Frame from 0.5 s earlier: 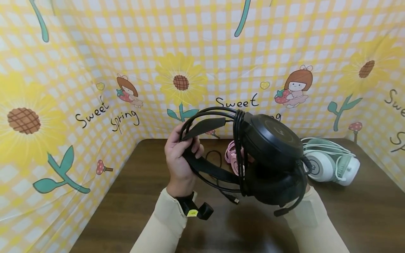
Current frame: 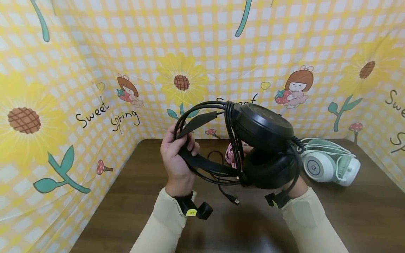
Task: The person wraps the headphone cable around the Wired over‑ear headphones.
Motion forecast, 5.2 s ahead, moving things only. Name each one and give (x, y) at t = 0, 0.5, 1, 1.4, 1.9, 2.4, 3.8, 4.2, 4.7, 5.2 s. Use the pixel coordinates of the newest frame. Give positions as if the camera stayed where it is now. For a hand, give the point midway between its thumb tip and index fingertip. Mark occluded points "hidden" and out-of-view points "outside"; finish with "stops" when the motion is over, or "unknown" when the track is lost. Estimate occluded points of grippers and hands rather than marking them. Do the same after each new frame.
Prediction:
black wired over-ear headphones: (244, 148) (237, 141) (231, 135) (229, 132) (224, 131) (221, 131) (213, 135) (213, 137) (213, 143) (213, 149)
left hand: (179, 128) (173, 128) (168, 127) (167, 125) (165, 126) (165, 126) (173, 128) (175, 130) (180, 129) (184, 132)

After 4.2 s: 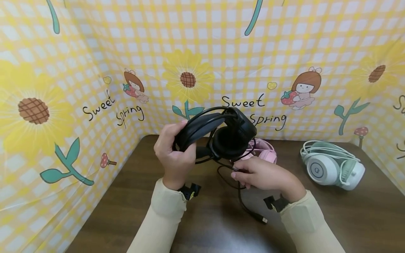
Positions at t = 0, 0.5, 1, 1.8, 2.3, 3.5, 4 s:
black wired over-ear headphones: (219, 136) (218, 142) (219, 147) (216, 151) (218, 156) (223, 163) (228, 169)
left hand: (182, 127) (187, 127) (190, 130) (196, 133) (198, 136) (204, 141) (203, 144)
right hand: (229, 178) (231, 177) (230, 178) (238, 172) (243, 169) (260, 159) (266, 157)

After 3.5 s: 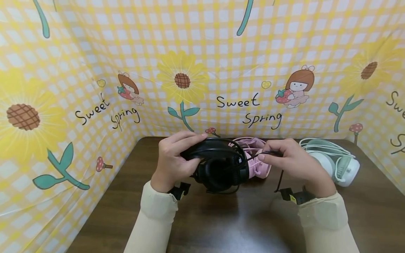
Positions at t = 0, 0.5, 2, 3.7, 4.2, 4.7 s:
black wired over-ear headphones: (218, 164) (222, 170) (237, 195) (244, 162) (236, 147) (229, 135)
left hand: (197, 142) (197, 145) (203, 152) (179, 129) (171, 126) (165, 125)

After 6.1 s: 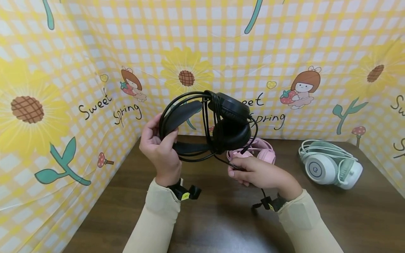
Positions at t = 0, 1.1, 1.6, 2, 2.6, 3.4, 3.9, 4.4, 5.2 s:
black wired over-ear headphones: (212, 126) (219, 137) (219, 148) (221, 153) (222, 156) (222, 162) (219, 170) (221, 175) (223, 182)
left hand: (165, 121) (183, 124) (196, 130) (200, 132) (200, 134) (200, 137) (201, 142) (204, 147) (204, 151)
right hand: (224, 175) (229, 174) (233, 169) (244, 164) (247, 163) (254, 159) (256, 162) (255, 166) (252, 162)

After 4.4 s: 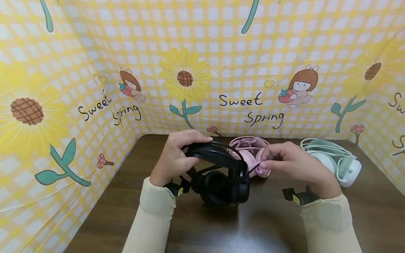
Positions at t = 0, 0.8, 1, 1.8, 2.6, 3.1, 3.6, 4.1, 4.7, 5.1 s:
black wired over-ear headphones: (219, 174) (222, 181) (222, 182) (222, 183) (221, 180) (221, 177) (220, 172) (225, 173) (224, 168) (225, 166)
left hand: (202, 146) (202, 150) (202, 149) (196, 146) (200, 144) (202, 143) (198, 137) (200, 138) (192, 141) (186, 146)
right hand: (253, 164) (250, 160) (247, 162) (236, 161) (235, 161) (233, 168) (224, 160) (225, 160) (227, 156) (231, 155)

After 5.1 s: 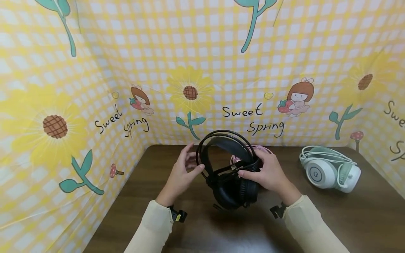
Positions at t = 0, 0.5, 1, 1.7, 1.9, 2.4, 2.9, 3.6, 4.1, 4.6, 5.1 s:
black wired over-ear headphones: (229, 171) (231, 170) (223, 171) (209, 171) (205, 171) (199, 166) (196, 164) (191, 162) stops
left hand: (193, 154) (196, 164) (198, 169) (184, 163) (181, 163) (177, 158) (177, 156) (174, 156) (173, 157) (173, 156) (164, 152)
right hand: (234, 162) (238, 157) (230, 157) (215, 164) (212, 165) (205, 161) (202, 158) (195, 157) (196, 155) (200, 153) (202, 162)

